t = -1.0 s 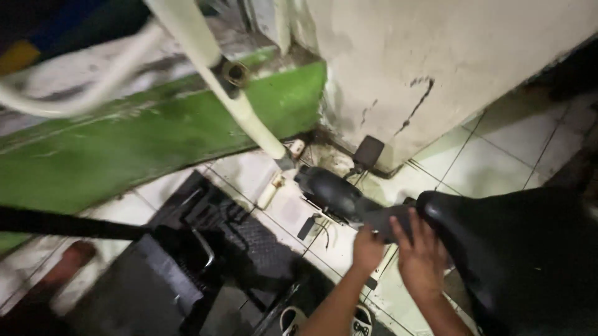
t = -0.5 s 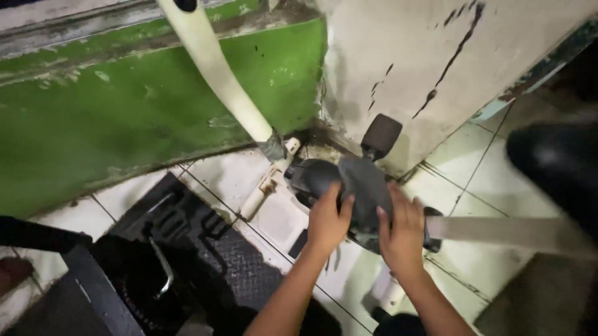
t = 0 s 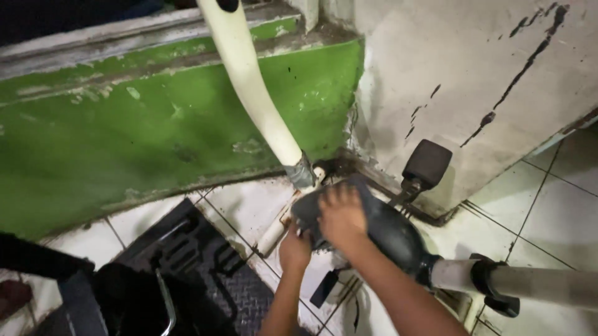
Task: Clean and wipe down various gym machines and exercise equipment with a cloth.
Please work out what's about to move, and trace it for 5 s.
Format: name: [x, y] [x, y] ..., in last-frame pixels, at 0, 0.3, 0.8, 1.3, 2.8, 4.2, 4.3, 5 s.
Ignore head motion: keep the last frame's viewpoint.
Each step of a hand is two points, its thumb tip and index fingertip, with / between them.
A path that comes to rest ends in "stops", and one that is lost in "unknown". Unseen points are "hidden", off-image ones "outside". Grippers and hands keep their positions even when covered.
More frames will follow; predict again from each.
dark gray cloth: [322, 207] [338, 198] [382, 207] [341, 231] [340, 15] outside outside outside
left hand: [309, 232]/[296, 221] [319, 213]/[313, 205] [375, 219]/[373, 203] [339, 250]/[325, 246] outside outside outside outside
right hand: [318, 217]/[322, 192] [334, 217]/[336, 192] [374, 242]/[407, 196] [358, 254]/[355, 219] [346, 105]/[349, 105] outside outside outside

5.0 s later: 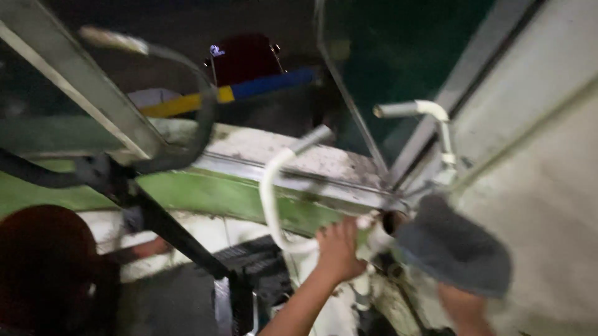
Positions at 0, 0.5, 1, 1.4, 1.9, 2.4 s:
dark gray cloth: [454, 248] [304, 166] [271, 182] [289, 170] [336, 219] [429, 275]
left hand: [363, 263]/[353, 215] [267, 195]/[269, 195] [234, 163]/[239, 159] [236, 169]/[249, 162] [318, 207]/[320, 194] [392, 194]/[396, 189]
right hand: [410, 260]/[422, 233] [307, 183]/[290, 161] [257, 199]/[272, 173] [258, 218]/[259, 201] [328, 251]/[327, 233] [454, 283]/[455, 276]

